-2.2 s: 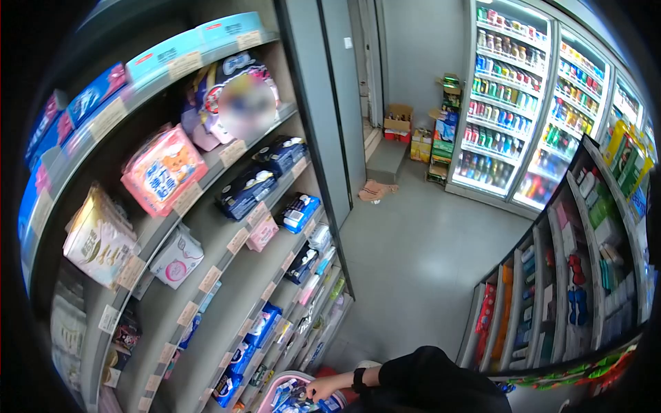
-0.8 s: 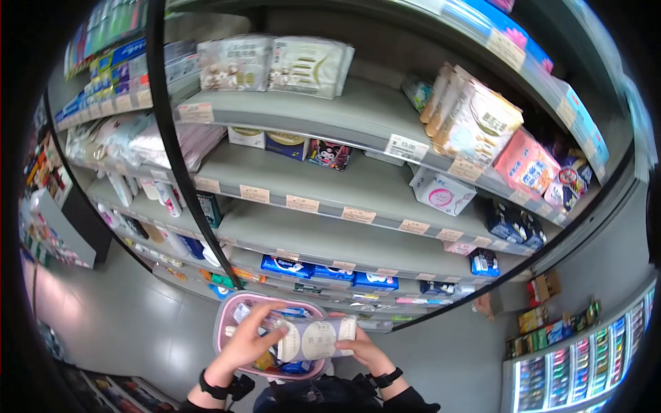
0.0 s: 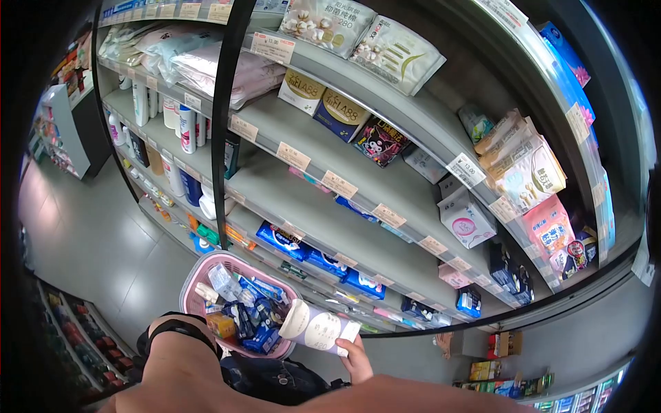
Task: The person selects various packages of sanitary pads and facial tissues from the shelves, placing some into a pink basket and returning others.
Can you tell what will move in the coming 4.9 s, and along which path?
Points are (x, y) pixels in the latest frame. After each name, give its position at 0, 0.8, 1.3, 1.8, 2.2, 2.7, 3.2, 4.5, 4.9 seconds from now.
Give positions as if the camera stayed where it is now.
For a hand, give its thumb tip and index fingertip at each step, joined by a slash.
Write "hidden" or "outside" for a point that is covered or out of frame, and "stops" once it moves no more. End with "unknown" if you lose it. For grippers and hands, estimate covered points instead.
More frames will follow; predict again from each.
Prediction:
white and lavender sanitary pad pack: hidden hidden (324, 329) (310, 318) (303, 329) (295, 342) (176, 354) (217, 356) (187, 310)

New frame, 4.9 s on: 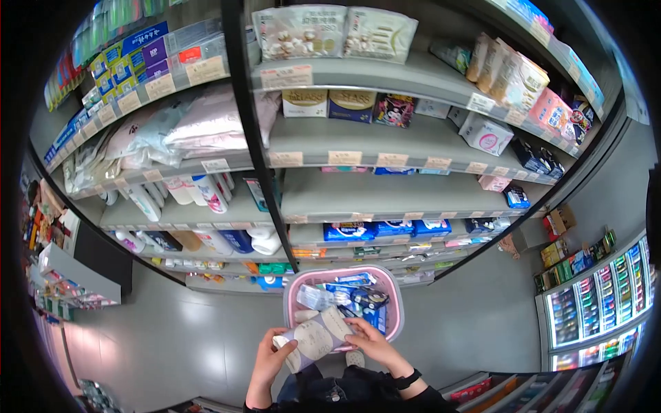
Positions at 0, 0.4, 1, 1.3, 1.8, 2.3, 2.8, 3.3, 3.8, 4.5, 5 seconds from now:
white and lavender sanitary pad pack: (313, 339) (290, 320) (305, 197) (310, 183) (316, 178) stops
white and lavender sanitary pad pack: (306, 315) (306, 315) (306, 315) (306, 315) (306, 315) (306, 315) (318, 321) (301, 230) (302, 214) (299, 190) (294, 179)
left hand: (295, 342)/(289, 331) (263, 320)/(265, 301) (308, 225)/(310, 202) (315, 195)/(312, 172) (326, 188)/(323, 167) (320, 321)/(327, 312) (322, 323)/(325, 315) (295, 259)/(286, 241) (306, 234)/(295, 219) (309, 216)/(301, 197) (302, 199)/(303, 188)
right hand: (347, 337)/(344, 321) (316, 331)/(321, 315) (375, 342)/(381, 329) (410, 354)/(414, 343) (416, 357)/(420, 345) (419, 358)/(423, 347) (415, 355)/(417, 344) (400, 341)/(400, 331) (401, 344)/(403, 333) unknown

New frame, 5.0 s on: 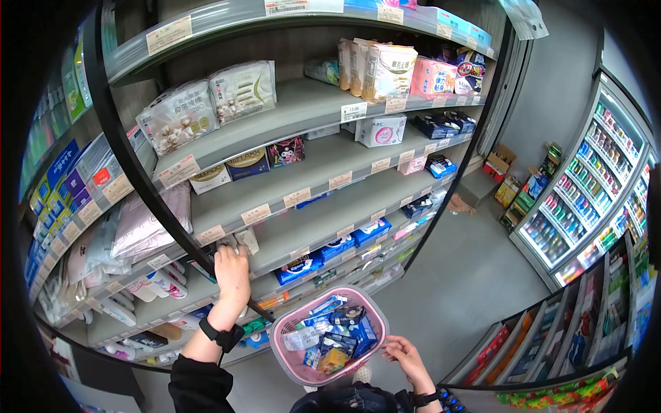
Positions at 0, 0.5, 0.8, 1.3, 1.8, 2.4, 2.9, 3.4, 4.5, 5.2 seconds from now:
navy sanitary pad pack: hidden hidden hidden hidden hidden hidden (336, 349) (322, 365) (409, 358) (458, 325)
left hand: (240, 261)/(238, 250) (236, 242)/(230, 235) (254, 267)/(246, 239) (310, 340)/(308, 331) (336, 350)/(333, 329) (342, 351)/(339, 336) (337, 351)/(329, 338) (316, 366)/(318, 359) (391, 358)/(386, 340) (453, 337)/(440, 320)
right hand: (389, 348)/(387, 338) (390, 350)/(388, 339) (390, 350)/(388, 340) (393, 353)/(389, 346) (416, 355)/(411, 348) (421, 350)/(415, 344) (413, 356)/(407, 350) (359, 379)/(354, 371) (425, 358)/(428, 344) (474, 334)/(476, 315)

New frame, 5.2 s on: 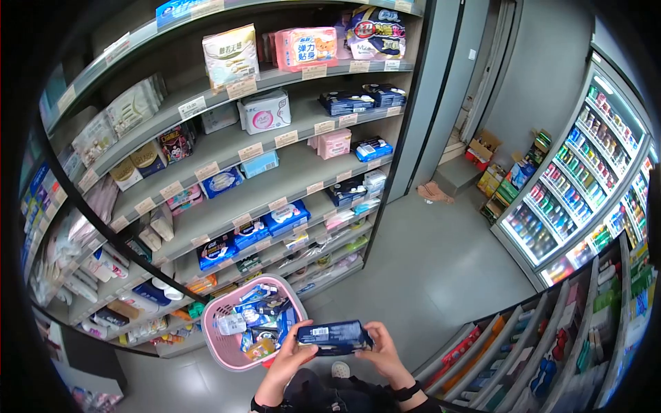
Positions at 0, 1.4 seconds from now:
navy sanitary pad pack: (334, 337) (257, 339)
left hand: (319, 350)/(313, 326) (259, 367)/(247, 326)
right hand: (356, 352)/(363, 329) (268, 355)/(272, 323)

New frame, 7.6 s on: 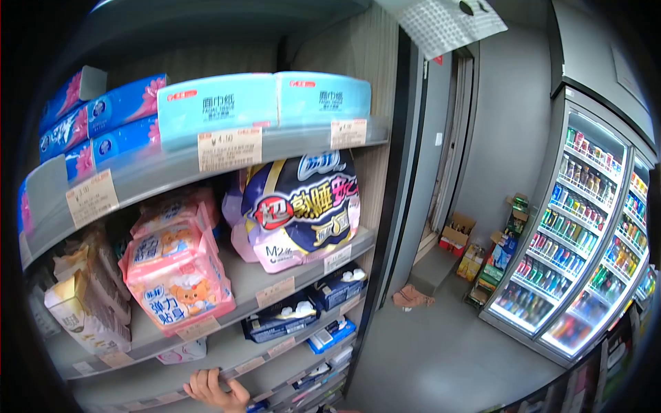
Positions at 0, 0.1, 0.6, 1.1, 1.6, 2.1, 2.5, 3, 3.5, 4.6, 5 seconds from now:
navy sanitary pad pack: hidden outside outside outside outside outside outside outside outside (358, 400) (359, 404)

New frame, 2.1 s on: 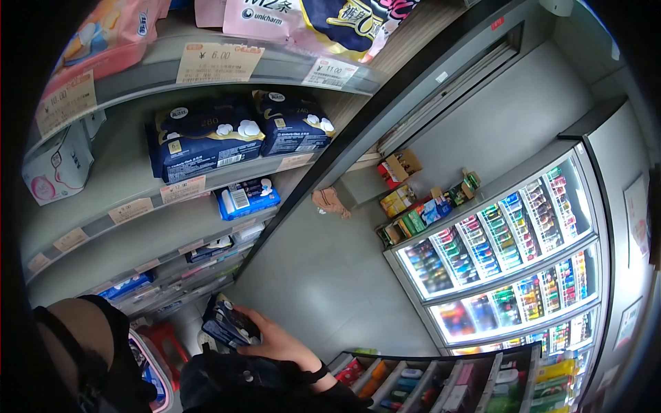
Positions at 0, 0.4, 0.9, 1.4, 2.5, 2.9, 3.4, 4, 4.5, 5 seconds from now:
navy sanitary pad pack: (230, 323) (229, 324) (226, 324) (224, 321) (262, 302) (269, 313) (187, 137) (217, 122) stops
right hand: (242, 349)/(238, 306) (241, 350)/(235, 306) (238, 349)/(232, 307) (233, 348)/(229, 306) (270, 336)/(290, 290) (277, 346)/(318, 292) (296, 336)/(304, 306) (276, 356)/(271, 330) (281, 348)/(275, 326) (266, 356)/(254, 339)

